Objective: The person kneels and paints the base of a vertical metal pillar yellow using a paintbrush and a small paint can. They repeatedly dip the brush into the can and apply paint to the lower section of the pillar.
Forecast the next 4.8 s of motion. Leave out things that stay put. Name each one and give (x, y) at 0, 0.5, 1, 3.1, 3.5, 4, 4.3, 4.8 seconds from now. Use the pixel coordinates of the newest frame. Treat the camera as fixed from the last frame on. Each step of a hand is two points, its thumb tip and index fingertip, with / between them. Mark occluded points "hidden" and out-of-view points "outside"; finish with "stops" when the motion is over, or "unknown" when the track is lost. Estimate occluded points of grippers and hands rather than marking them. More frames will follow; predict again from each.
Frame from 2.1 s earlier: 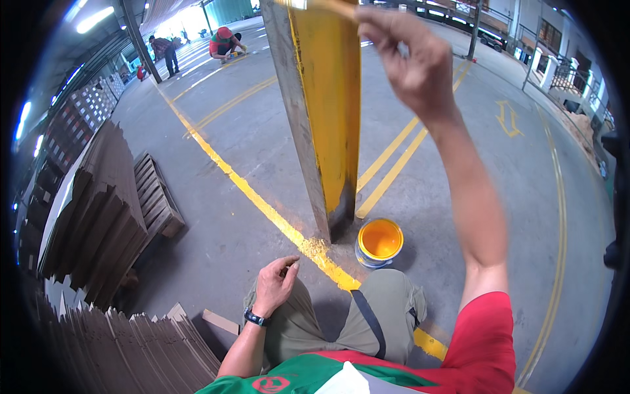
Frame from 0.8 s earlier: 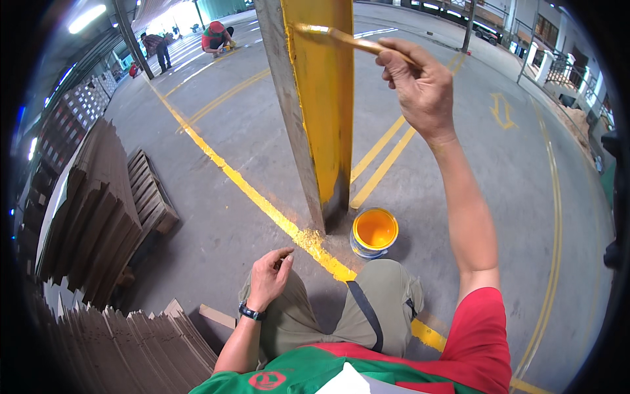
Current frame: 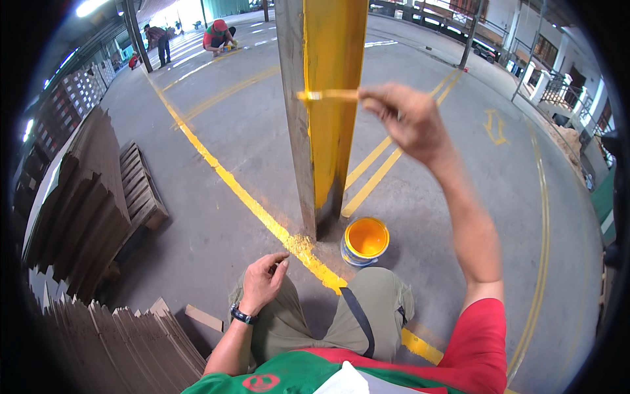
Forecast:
wooden-handled paintbrush: (341, 96) outside outside (347, 104) (361, 46) outside outside outside
right hand: (368, 107)/(367, 92) (385, 24)/(379, 4) outside (368, 105)/(361, 92) outside outside outside outside

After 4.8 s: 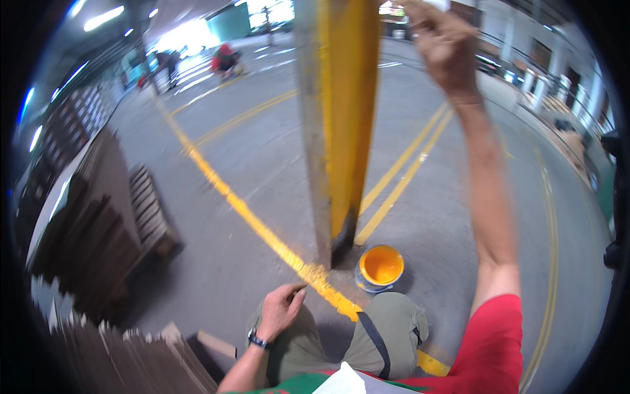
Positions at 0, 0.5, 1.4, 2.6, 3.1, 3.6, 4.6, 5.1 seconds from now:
wooden-handled paintbrush: (396, 3) (388, 18) (371, 108) (358, 215) (358, 204) (383, 260) (385, 270) (383, 242)
right hand: (409, 5)/(410, 0) (407, 43)/(396, 28) (388, 124)/(383, 117) (366, 229)/(358, 220) (363, 221)/(362, 211) (381, 257)/(384, 254) (396, 277)/(394, 269) (404, 247)/(398, 249)

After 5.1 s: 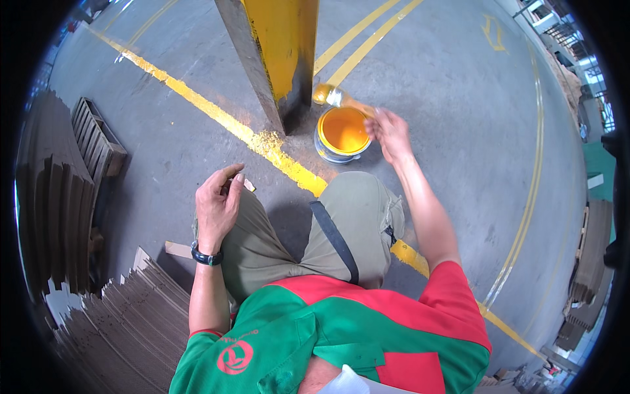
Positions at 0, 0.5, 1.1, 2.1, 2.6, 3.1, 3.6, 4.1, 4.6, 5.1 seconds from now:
wooden-handled paintbrush: (348, 101) (333, 7) (313, 69) (302, 37) outside (320, 74) (322, 68) (319, 102) (330, 75) (311, 75)
right hand: (376, 109)/(368, 112) (342, 32)/(343, 18) (325, 84)/(316, 74) (325, 72)/(314, 54) (326, 14)/outside (333, 98)/(325, 87) (336, 85)/(324, 69) (331, 109)/(315, 96) (346, 93)/(331, 74) (322, 87)/(315, 77)

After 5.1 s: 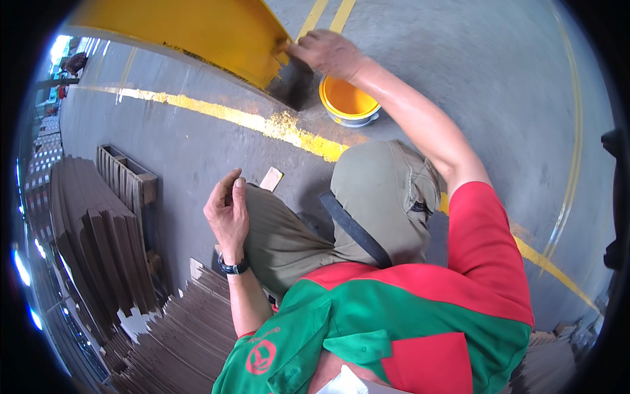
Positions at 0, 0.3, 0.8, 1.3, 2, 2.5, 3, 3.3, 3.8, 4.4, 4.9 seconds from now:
wooden-handled paintbrush: (288, 45) (293, 48) (290, 80) (294, 75) (305, 55) (312, 55) (302, 44) (360, 81) (365, 91) (320, 66) (309, 59)
left hand: (239, 179)/(236, 171) (239, 180)/(236, 171) (238, 183)/(236, 175) (241, 175)/(240, 167) (237, 182)/(235, 173) (235, 182)/(233, 172) (235, 175)/(235, 165) (237, 175)/(237, 167) (234, 177)/(235, 167) (225, 186)/(226, 177) (221, 192)/(221, 182)
right hand: (307, 53)/(295, 46) (314, 64)/(299, 55) (292, 68)/(295, 77) (299, 64)/(308, 71) (317, 44)/(317, 55) (321, 50)/(321, 59) (319, 34)/(319, 42) (364, 71)/(369, 71) (374, 81)/(378, 84) (334, 63)/(335, 67) (325, 60)/(317, 64)

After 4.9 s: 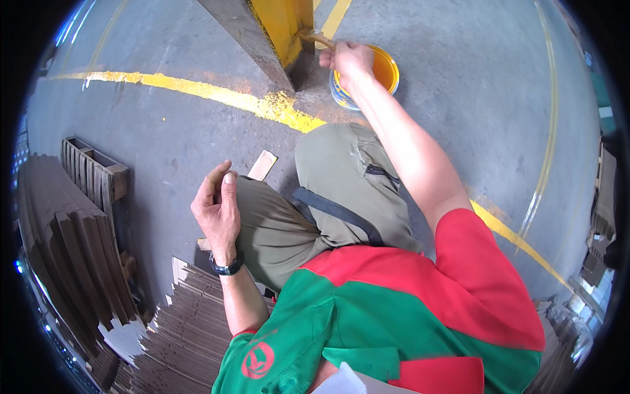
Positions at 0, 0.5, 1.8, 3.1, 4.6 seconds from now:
wooden-handled paintbrush: (321, 39) (310, 59) (308, 56) (364, 76) (318, 61)
left hand: (228, 175)/(226, 164) (206, 184)/(206, 173) (201, 187)/(201, 176) stops
right hand: (338, 43)/(328, 45) (311, 70)/(308, 66) (309, 54)/(301, 56) (368, 73)/(373, 74) (320, 62)/(311, 67)

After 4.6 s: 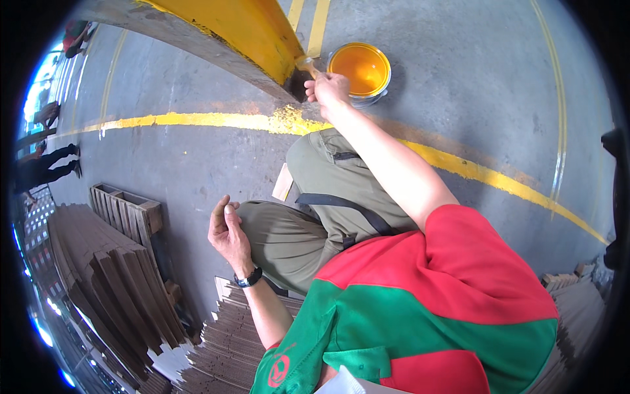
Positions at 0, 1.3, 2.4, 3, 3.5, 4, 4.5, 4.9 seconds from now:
wooden-handled paintbrush: (312, 70) (301, 62) (309, 70) (302, 56) (304, 62) (296, 60) (289, 44) (280, 50)
left hand: (228, 205)/(226, 196) (225, 207)/(225, 197) (226, 206)/(225, 196) (226, 206)/(226, 196) (232, 200)/(231, 190) (233, 200)/(234, 189) (242, 190)/(241, 179) (249, 184)/(247, 173)
right hand: (314, 70)/(307, 77) (300, 66)/(297, 68) (308, 76)/(303, 77) (306, 54)/(304, 56) (307, 68)/(310, 72) (298, 58)/(300, 64) (298, 42)/(293, 47) (288, 46)/(285, 53)

